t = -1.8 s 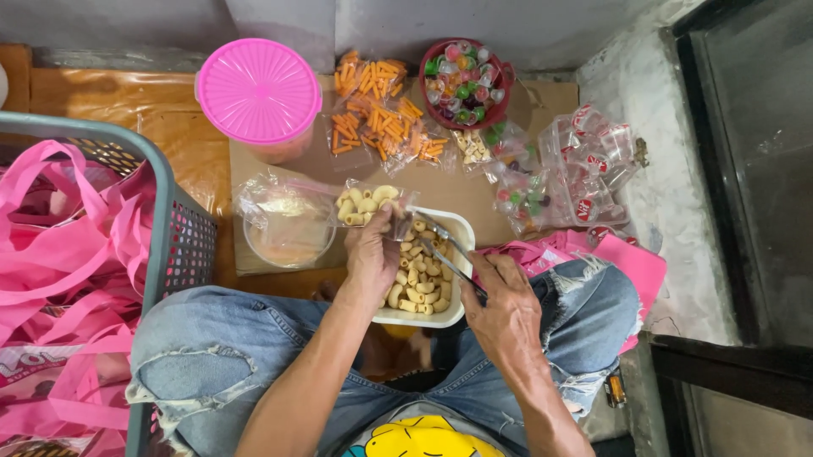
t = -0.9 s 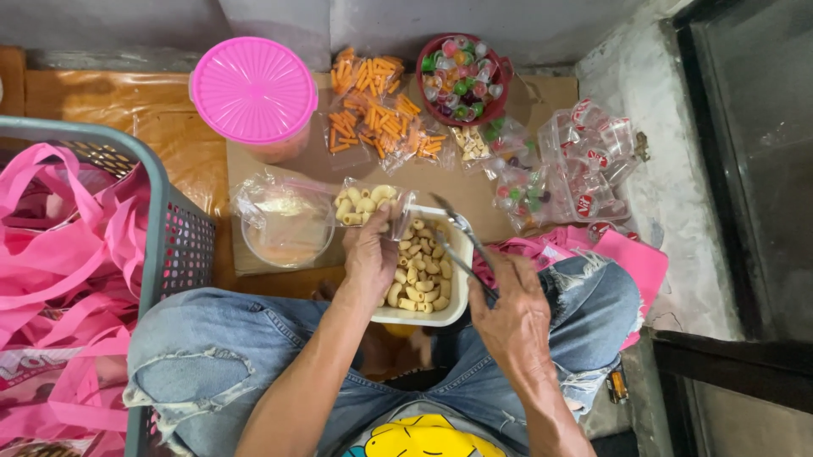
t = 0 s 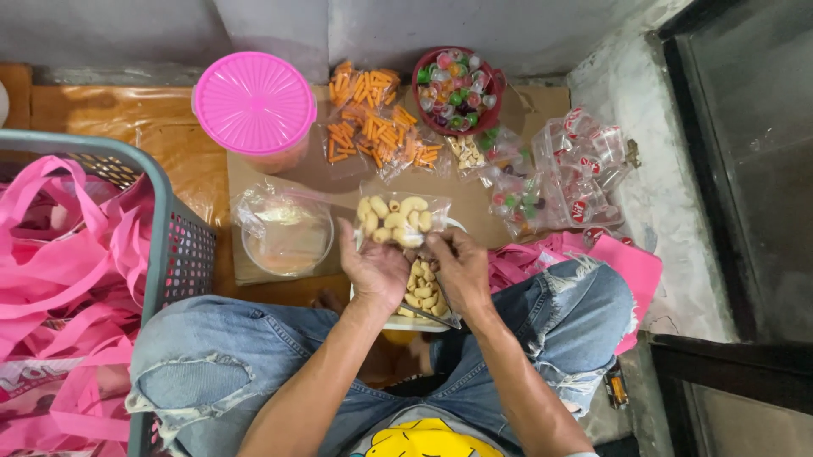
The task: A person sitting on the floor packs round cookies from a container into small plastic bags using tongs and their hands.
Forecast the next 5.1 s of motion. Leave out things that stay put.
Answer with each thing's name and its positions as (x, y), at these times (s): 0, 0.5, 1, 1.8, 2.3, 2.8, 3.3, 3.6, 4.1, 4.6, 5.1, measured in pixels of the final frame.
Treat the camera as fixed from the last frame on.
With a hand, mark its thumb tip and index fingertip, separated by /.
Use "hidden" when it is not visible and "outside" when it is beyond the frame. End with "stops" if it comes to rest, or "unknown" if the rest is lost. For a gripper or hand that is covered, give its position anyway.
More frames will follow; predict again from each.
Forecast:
small clear zip bag of cookies: (399, 221) (431, 282) (434, 276) (432, 278) (432, 278) (429, 277) (434, 274) (434, 271) (435, 277) (435, 277) (459, 283)
left hand: (339, 228)/(379, 205) (451, 255)/(452, 237) (442, 241)/(436, 226) (440, 252)/(430, 228) (439, 253)/(429, 224) (435, 252)/(424, 222) (422, 249)/(414, 221) (416, 236)/(410, 212) (436, 254)/(430, 228) (439, 259)/(429, 231) (455, 267)/(452, 236)
right hand: (430, 238)/(426, 240) (454, 255)/(454, 257) (458, 246)/(457, 250) (443, 254)/(443, 251) (449, 250)/(445, 249) (451, 251)/(443, 252) (462, 245)/(456, 249) (460, 242)/(455, 247) (463, 246)/(457, 252) (438, 260)/(437, 255) (479, 262)/(476, 262)

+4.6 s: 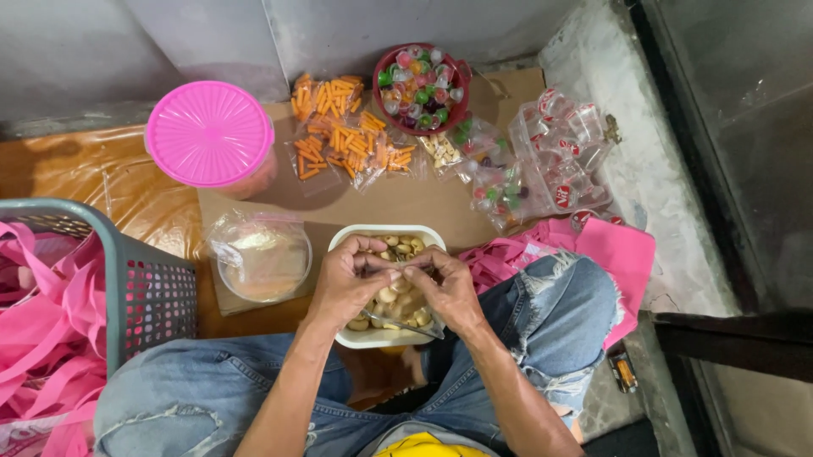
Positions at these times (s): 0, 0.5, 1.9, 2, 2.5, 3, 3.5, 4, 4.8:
small clear zip bag of cookies: (399, 294) (415, 300) (418, 312) (430, 311) (440, 305) (438, 305) (447, 299) (422, 186) (422, 186)
left hand: (397, 277)/(385, 248) (411, 285)/(405, 252) (448, 271)/(446, 273) (455, 270)/(456, 274) (455, 270)/(462, 272) (456, 270)/(457, 271) (462, 265)/(467, 272) (407, 188)/(372, 194) (229, 235)/(209, 231)
right hand: (392, 281)/(392, 275) (435, 277)/(432, 277) (497, 271)/(497, 278) (508, 257)/(506, 267) (516, 255)/(513, 263) (518, 258)/(514, 268) (532, 248)/(527, 258) (554, 229)/(551, 235) (435, 289)/(437, 277)

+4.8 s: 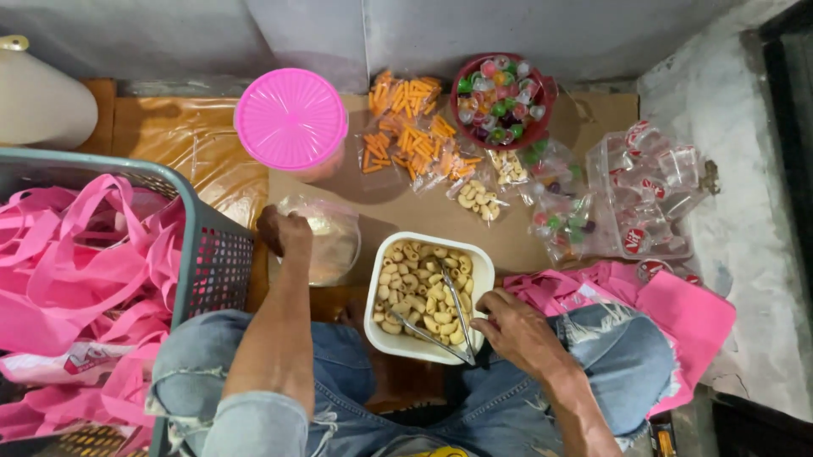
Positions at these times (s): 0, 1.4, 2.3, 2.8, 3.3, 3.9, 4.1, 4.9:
small clear zip bag: hidden hidden hidden hidden (358, 221) (441, 269) (440, 278) (445, 324)
left hand: (289, 218)/(272, 210) (288, 230)/(289, 223) (314, 224)/(305, 214) (302, 223)/(296, 212) (354, 213)/(357, 210) (441, 309)/(450, 307) (420, 303)/(433, 303) (312, 226)/(315, 220)
right hand: (472, 324)/(477, 311) (476, 335)/(483, 321) (478, 335)/(484, 321) (476, 331)/(483, 319) (457, 308)/(464, 300) (436, 302)/(439, 303) (437, 308)/(437, 311) (455, 332)/(456, 331)

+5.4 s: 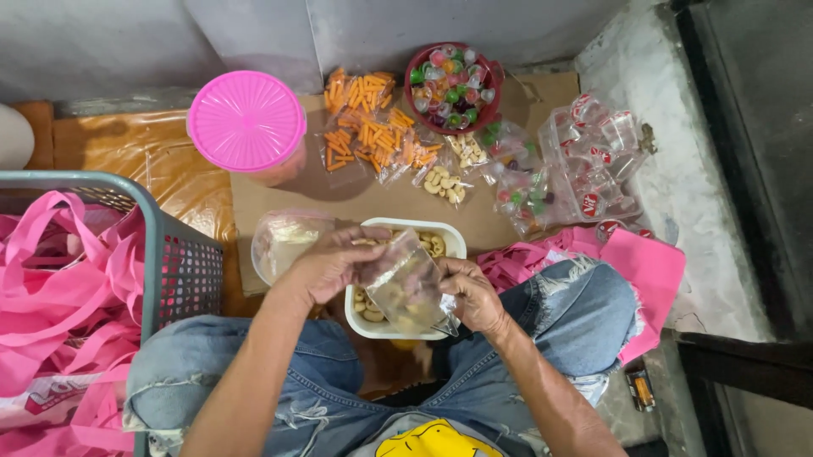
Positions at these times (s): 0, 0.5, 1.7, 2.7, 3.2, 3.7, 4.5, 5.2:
metal tongs with black grips: (434, 325) (434, 325) (423, 314) (438, 282) (397, 243) (440, 293) (444, 308) (441, 282)
small clear zip bag: (406, 282) (402, 248) (365, 226) (326, 208) (375, 242) (308, 225) (322, 230) (326, 230)
left hand: (383, 250)/(387, 237) (401, 241)/(389, 218) (364, 213)/(380, 208) (332, 195)/(332, 185) (395, 236)/(396, 227) (300, 203)/(316, 209) (318, 207)/(333, 211) (314, 206)/(334, 214)
right hand: (427, 287)/(435, 290) (432, 249)/(428, 255) (411, 278)/(413, 262) (443, 324)/(447, 295) (398, 282)/(405, 263) (437, 328)/(449, 308) (434, 342)/(441, 313) (426, 318)/(443, 291)

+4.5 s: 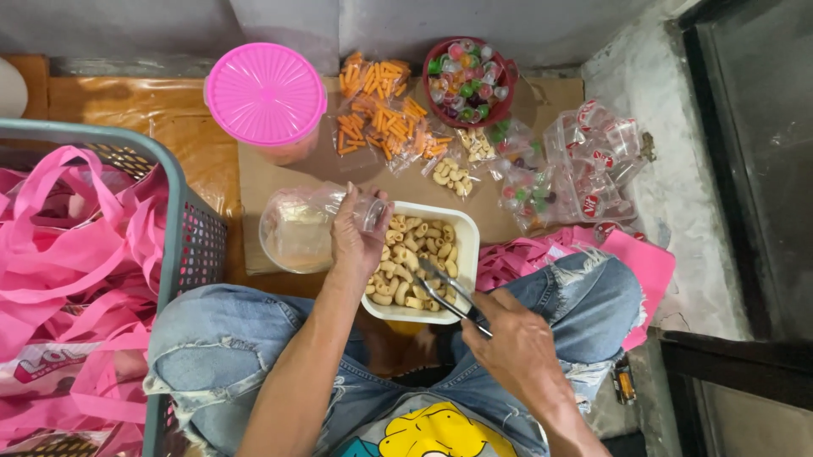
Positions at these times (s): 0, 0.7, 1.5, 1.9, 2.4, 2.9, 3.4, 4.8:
metal tongs with black grips: (452, 296) (449, 272) (453, 271) (445, 257) (421, 281) (460, 280) (450, 253) (441, 256)
left hand: (353, 183)/(364, 189) (345, 182)/(363, 192) (346, 183)/(365, 192) (346, 186)/(366, 198) (338, 182)/(360, 192) (336, 180)/(361, 187) (337, 180)/(351, 192) (349, 187)/(364, 192)
right hand: (464, 320)/(469, 294) (452, 299)/(468, 273) (473, 300)/(482, 267) (458, 295)/(469, 263) (427, 307)/(432, 286) (478, 306)/(485, 273) (459, 278)/(468, 253) (453, 292)/(460, 259)

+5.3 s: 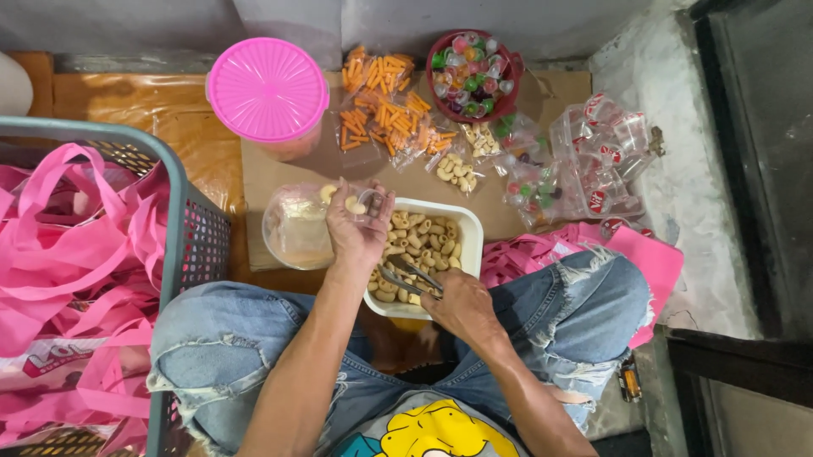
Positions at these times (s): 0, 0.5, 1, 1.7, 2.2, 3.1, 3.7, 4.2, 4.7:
metal tongs with black grips: (412, 275) (458, 264) (423, 247) (412, 242) (418, 261) (454, 269) (425, 247) (424, 245) (435, 255)
small clear zip bag: (351, 201) (352, 201) (366, 202) (365, 200) (344, 195) (343, 194) (372, 189) (383, 196) (368, 193)
left hand: (344, 180)/(360, 190) (343, 178)/(362, 187) (364, 190)/(379, 187) (372, 189)/(387, 184) (343, 185)/(359, 178) (340, 182)/(357, 178) (386, 203)/(398, 196) (363, 190)/(397, 193) (363, 185)/(381, 189)
right hand: (420, 294)/(431, 284) (478, 294)/(479, 273) (437, 284)/(443, 260) (428, 277)/(431, 248) (425, 287)/(431, 266) (466, 295)/(468, 268) (440, 273)/(446, 247) (444, 276)/(450, 246) (446, 291)/(450, 263)

